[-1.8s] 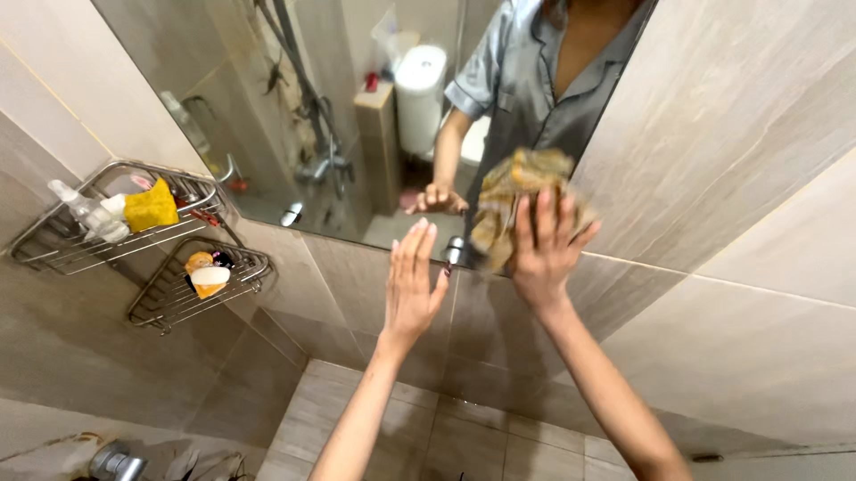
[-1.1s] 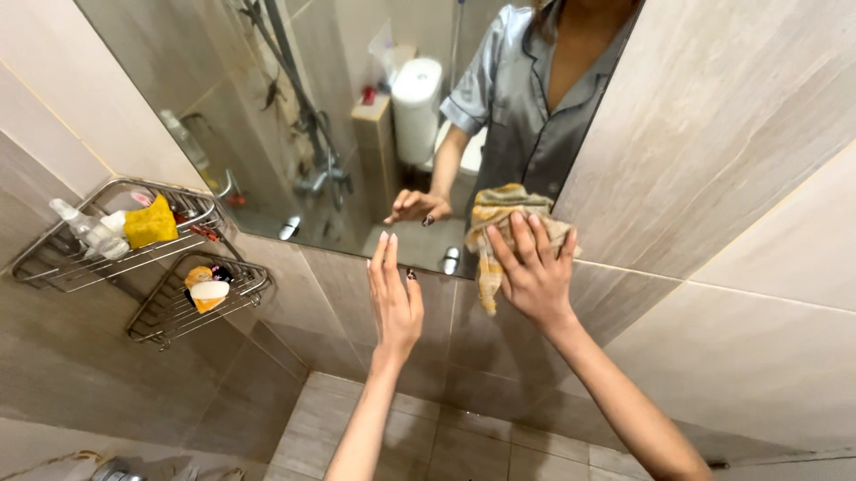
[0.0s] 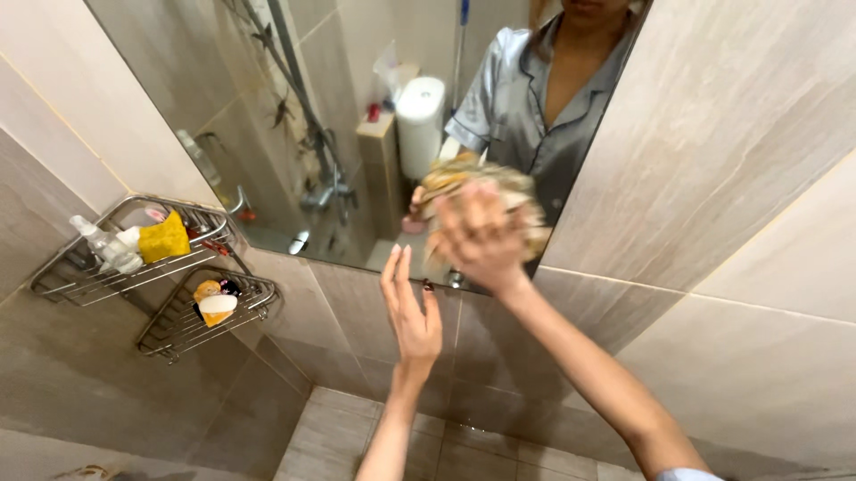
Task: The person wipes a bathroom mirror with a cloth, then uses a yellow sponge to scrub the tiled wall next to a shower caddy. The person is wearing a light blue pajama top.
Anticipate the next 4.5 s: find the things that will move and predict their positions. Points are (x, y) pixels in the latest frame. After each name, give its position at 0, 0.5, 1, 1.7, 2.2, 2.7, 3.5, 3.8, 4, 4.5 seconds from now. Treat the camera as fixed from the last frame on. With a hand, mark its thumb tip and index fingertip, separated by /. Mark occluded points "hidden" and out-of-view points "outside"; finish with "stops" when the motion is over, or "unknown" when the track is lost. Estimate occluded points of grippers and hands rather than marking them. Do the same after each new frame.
yellow and beige cloth: (481, 210) (532, 210) (481, 252) (464, 229) (548, 152) (497, 225) (571, 157) (519, 149) (503, 234) (510, 200)
left hand: (425, 286)/(405, 248) (402, 298)/(384, 258) (402, 300)/(387, 261) (405, 305)/(391, 263) (417, 303)/(404, 260) (409, 298)/(395, 257) (427, 290)/(417, 248) (414, 283)/(404, 238) (422, 288)/(415, 256) (454, 298)/(447, 260)
right hand: (434, 231)/(439, 197) (507, 225)/(501, 201) (455, 271)/(440, 249) (443, 245)/(428, 222) (521, 165)/(525, 132) (478, 240)/(460, 215) (536, 166)/(554, 128) (491, 162)/(473, 134) (477, 256)/(467, 241) (486, 225)/(478, 200)

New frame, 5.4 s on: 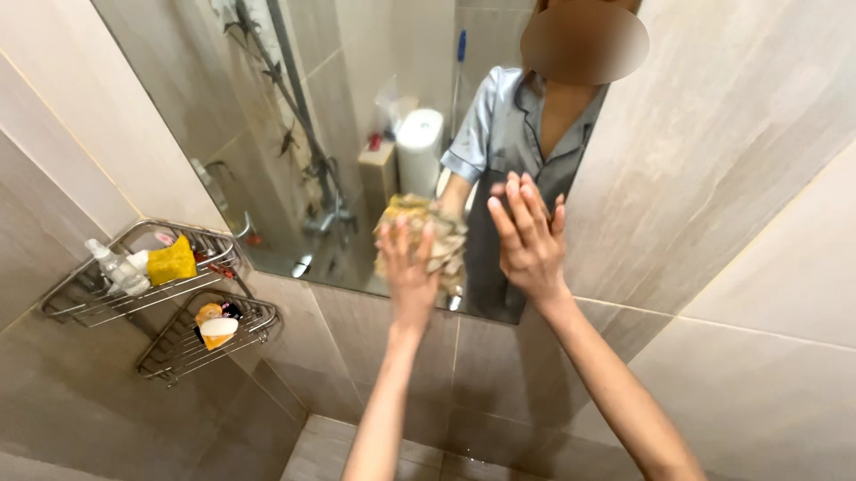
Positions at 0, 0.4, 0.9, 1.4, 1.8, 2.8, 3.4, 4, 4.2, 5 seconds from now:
yellow and beige cloth: (420, 240) (410, 273) (379, 267) (423, 227) (387, 273) (376, 264) (312, 229) (299, 215) (255, 211) (252, 224)
left hand: (439, 266)/(429, 229) (433, 291)/(434, 267) (398, 280)/(378, 256) (446, 249)/(453, 218) (406, 281)/(387, 258) (399, 277)/(391, 255) (337, 246)/(315, 222) (324, 241)/(332, 219) (286, 234)/(269, 205) (276, 245)/(257, 223)
right hand: (511, 221)/(495, 196) (507, 221)/(489, 201) (506, 220)/(488, 201) (511, 221)/(492, 201) (507, 221)/(489, 200) (439, 250)/(429, 227) (424, 249)/(419, 219) (358, 260)/(349, 236) (345, 257)/(339, 231) (340, 251)/(332, 226)

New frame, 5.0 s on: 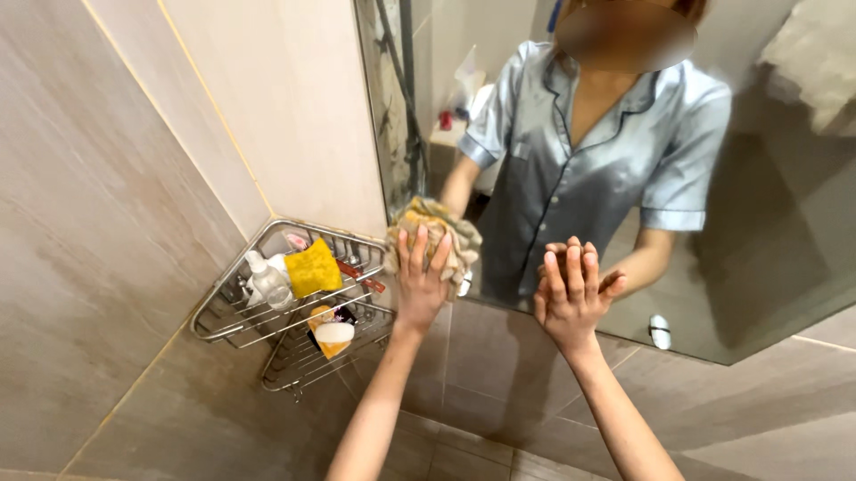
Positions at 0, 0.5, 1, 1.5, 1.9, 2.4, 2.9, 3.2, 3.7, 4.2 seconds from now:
yellow and beige cloth: (432, 240) (423, 229) (444, 241) (502, 262) (463, 201) (545, 287) (623, 270) (585, 308) (761, 323) outside
left hand: (452, 264)/(447, 242) (440, 248)/(430, 215) (468, 254)/(456, 227) (514, 288)/(545, 268) (483, 230)/(475, 182) (560, 306)/(586, 289) (635, 289)/(660, 264) (597, 321)/(606, 299) (770, 351)/(796, 318) outside
right hand: (548, 279)/(552, 252) (551, 281)/(554, 254) (555, 285)/(552, 258) (603, 297)/(613, 269) (630, 302)/(640, 274) (693, 318)/(712, 291) (766, 340)/(789, 315) (780, 354)/(802, 331) (838, 383)/outside (826, 387)/(854, 355)

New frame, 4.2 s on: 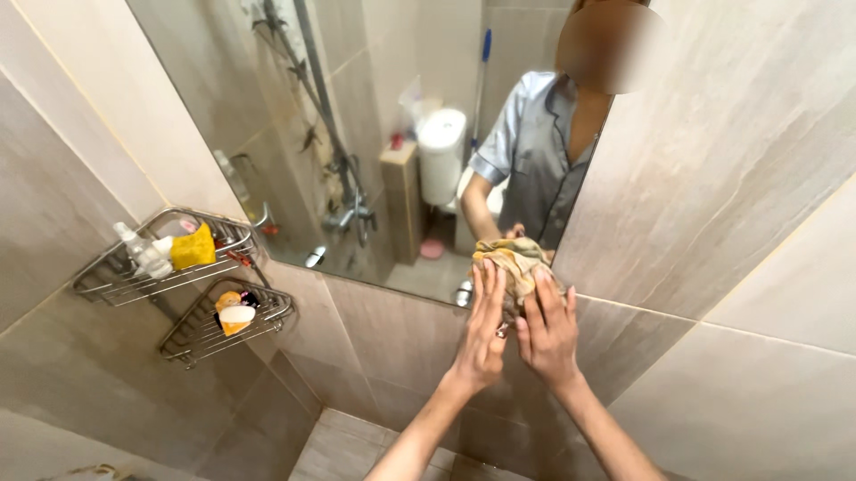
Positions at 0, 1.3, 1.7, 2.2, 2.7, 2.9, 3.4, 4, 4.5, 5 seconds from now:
yellow and beige cloth: (514, 270) (525, 299) (514, 265) (556, 259) (549, 285) (538, 229) (549, 221) (520, 252) (464, 232) (524, 187)
left hand: (499, 333)/(497, 270) (452, 258)/(448, 218) (449, 263)/(448, 223) (451, 264)/(450, 224) (450, 264)/(447, 224) (443, 265)/(441, 223) (408, 267)/(388, 230) (404, 276)/(384, 237) (392, 273)/(368, 234) (388, 270)/(363, 233)
right hand: (520, 317)/(528, 287) (507, 324)/(486, 307) (498, 285)/(480, 269) (536, 276)/(529, 260) (526, 299)/(515, 286) (508, 245)/(503, 226) (532, 236)/(533, 207) (492, 266)/(491, 243) (433, 248)/(429, 215) (486, 209)/(512, 170)

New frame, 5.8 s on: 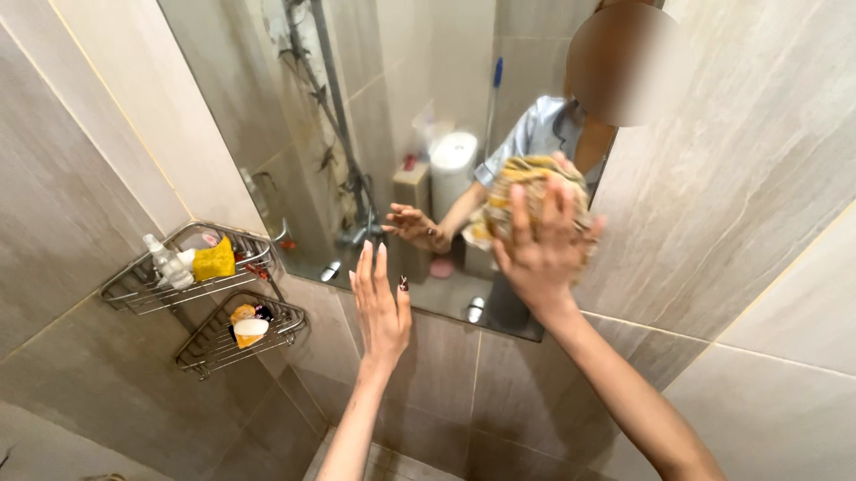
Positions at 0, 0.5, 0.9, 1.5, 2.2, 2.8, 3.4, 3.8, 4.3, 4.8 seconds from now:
yellow and beige cloth: (532, 210) (521, 245) (495, 223) (478, 217) (455, 240) (400, 263) (368, 223) (431, 248) (382, 238) (385, 205)
left hand: (400, 285)/(379, 246) (415, 291)/(396, 253) (442, 296)/(426, 251) (508, 249)/(505, 203) (486, 274)/(470, 234) (427, 283)/(396, 253) (377, 230)/(341, 205) (459, 271)/(407, 228) (388, 242)/(363, 212) (405, 213)/(407, 182)
right hand: (494, 232)/(517, 194) (494, 268)/(509, 236) (471, 261)/(487, 212) (554, 233)/(540, 215) (530, 228)/(515, 206) (528, 231)/(514, 204) (527, 230)/(513, 204) (528, 232)/(513, 205) (532, 228)/(516, 200) (527, 235)/(514, 207)

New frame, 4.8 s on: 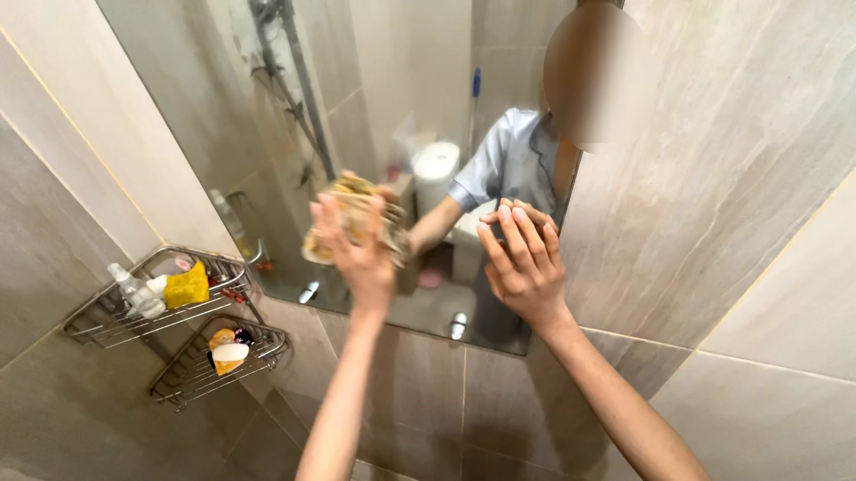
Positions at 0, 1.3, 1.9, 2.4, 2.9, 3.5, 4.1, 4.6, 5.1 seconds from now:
yellow and beige cloth: (356, 223) (396, 287) (343, 243) (415, 269) (344, 235) (400, 228) (409, 277) (347, 213) (430, 265)
left hand: (377, 230)/(377, 200) (428, 304)/(411, 274) (362, 239)/(333, 212) (451, 290)/(439, 255) (352, 233)/(318, 206) (437, 248)/(426, 211) (443, 291)/(431, 259) (374, 214)/(346, 180) (469, 289)/(463, 254)

